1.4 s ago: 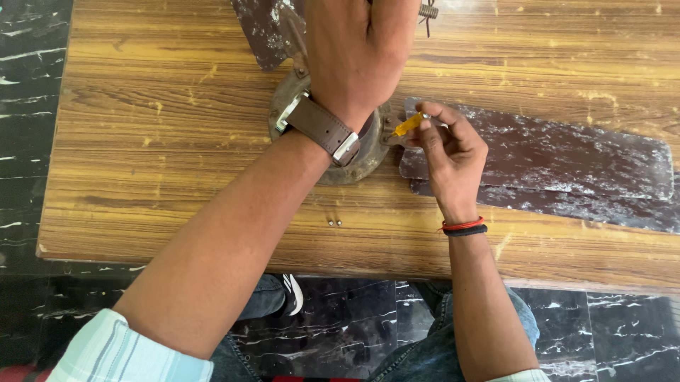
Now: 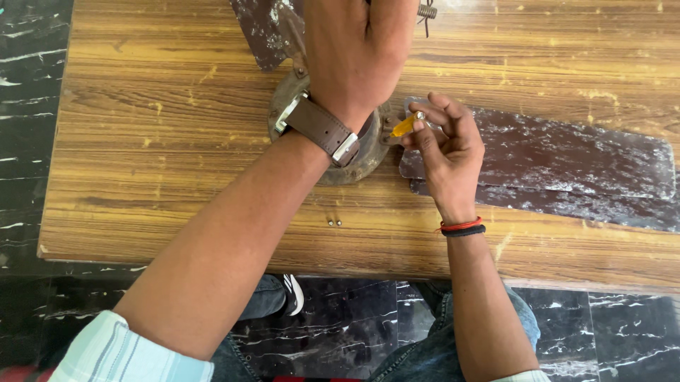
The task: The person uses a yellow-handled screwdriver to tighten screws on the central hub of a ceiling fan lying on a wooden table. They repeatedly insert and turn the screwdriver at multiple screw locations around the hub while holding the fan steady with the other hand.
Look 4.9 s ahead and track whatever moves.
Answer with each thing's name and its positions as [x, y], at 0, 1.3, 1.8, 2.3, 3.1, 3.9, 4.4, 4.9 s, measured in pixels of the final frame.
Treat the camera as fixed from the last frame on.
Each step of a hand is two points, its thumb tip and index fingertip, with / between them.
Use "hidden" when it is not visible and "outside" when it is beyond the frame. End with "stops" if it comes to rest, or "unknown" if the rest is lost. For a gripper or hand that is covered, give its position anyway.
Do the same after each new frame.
right hand: [420, 125]/[433, 97] [420, 126]/[419, 109] [416, 127]/[417, 112] [422, 127]/[419, 108] [421, 124]/[421, 108] [420, 124]/[420, 109] [421, 125]/[420, 111] [424, 123]/[419, 106]

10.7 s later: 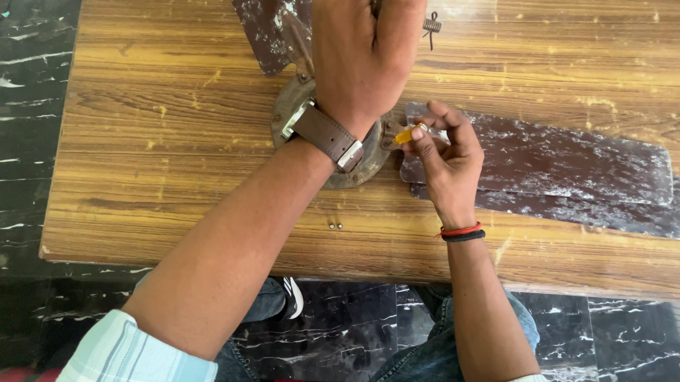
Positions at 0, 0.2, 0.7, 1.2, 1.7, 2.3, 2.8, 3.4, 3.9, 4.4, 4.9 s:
right hand: [419, 134]/[431, 108] [420, 129]/[419, 115] [420, 132]/[435, 106] [418, 134]/[421, 115] [426, 130]/[422, 111] [421, 130]/[423, 112] [428, 130]/[426, 112] [419, 133]/[418, 117] [423, 132]/[422, 115] [421, 131]/[425, 115] [418, 132]/[427, 122]

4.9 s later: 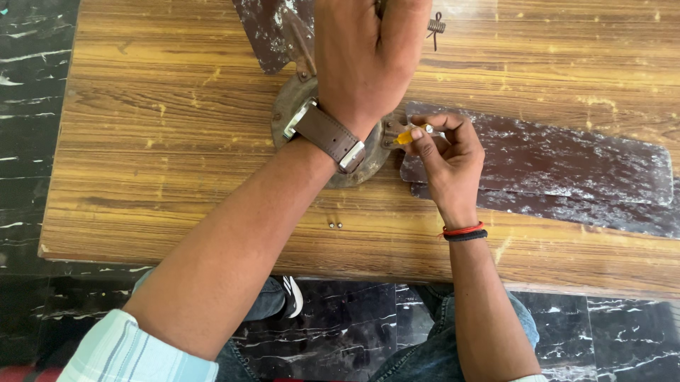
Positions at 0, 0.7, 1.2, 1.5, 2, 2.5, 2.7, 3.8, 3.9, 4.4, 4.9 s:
yellow-handled screwdriver: [407, 137] [410, 135] [419, 133] [450, 136] [399, 153] [402, 149] stops
left hand: outside/[393, 31] outside/[393, 24] outside/[396, 25] outside/[402, 20] outside/[410, 19] outside/[405, 23] outside/[405, 20] outside/[411, 21] outside/[410, 27] outside/[410, 17] outside/[408, 24]
right hand: [418, 131]/[427, 122] [420, 130]/[423, 113] [428, 130]/[435, 112] [433, 129]/[434, 118] [391, 150]/[392, 135] [391, 150]/[394, 131] [388, 148]/[394, 132] [388, 149]/[395, 135] [387, 146]/[397, 137] [398, 151]/[392, 132] [390, 148]/[392, 134]

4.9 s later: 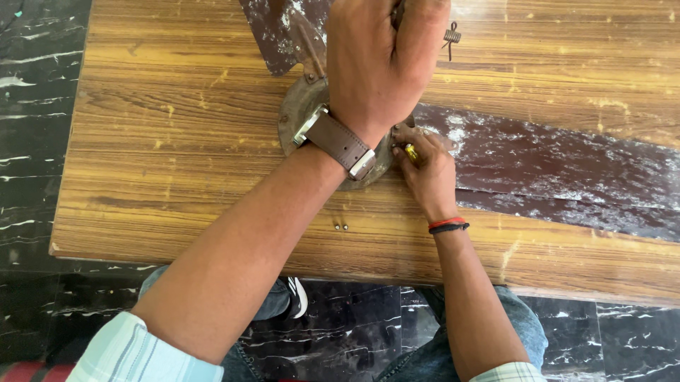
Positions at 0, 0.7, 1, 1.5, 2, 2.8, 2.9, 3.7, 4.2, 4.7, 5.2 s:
yellow-handled screwdriver: [411, 152] [408, 154] [409, 154] [413, 152] [412, 151] [414, 150] [414, 151] [415, 154] [422, 156] [421, 179] [425, 178]
small metal screw: [395, 145] [395, 147] [396, 147] [396, 145] [395, 145] [396, 142] [397, 143] [398, 145] [401, 145] [413, 127] [422, 122]
right hand: [398, 151]/[400, 137] [398, 154]/[393, 138] [394, 152]/[396, 138] [399, 148]/[401, 134] [395, 150]/[401, 132] [401, 148]/[402, 132] [404, 147]/[404, 129] [403, 150]/[403, 138] [408, 148]/[410, 140] [418, 136]/[412, 128] [426, 132]/[424, 122]

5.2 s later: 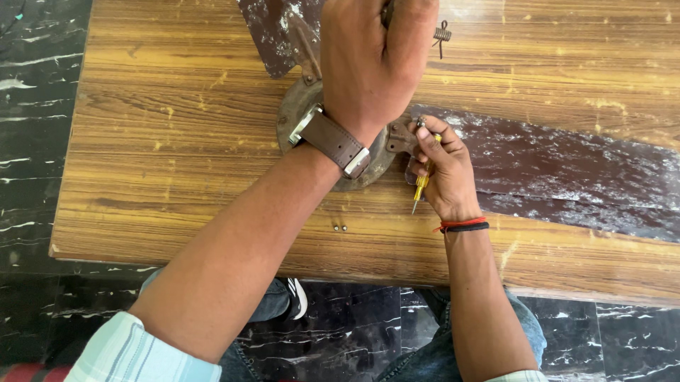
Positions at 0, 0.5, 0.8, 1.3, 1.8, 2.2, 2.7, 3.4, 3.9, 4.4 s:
yellow-handled screwdriver: [423, 178] [426, 175] [423, 178] [421, 185] hidden hidden hidden [416, 246] hidden hidden
small metal screw: [421, 122] [424, 121] [420, 127] [407, 132] [385, 177] [371, 206] [361, 207] hidden hidden hidden
left hand: outside/[408, 23] outside/[404, 27] outside/[411, 23] outside/[411, 26] outside/[428, 39] outside/[439, 24] outside/[439, 22] outside/[439, 31] outside/[438, 32] outside/[437, 24]
right hand: [424, 132]/[423, 122] [426, 130]/[422, 115] [422, 136]/[414, 117] [405, 143]/[404, 124] [385, 186]/[383, 179] [374, 209]/[372, 196] [365, 209]/[364, 201] [383, 198]/[384, 199] [371, 206]/[371, 198] [377, 206]/[375, 197]

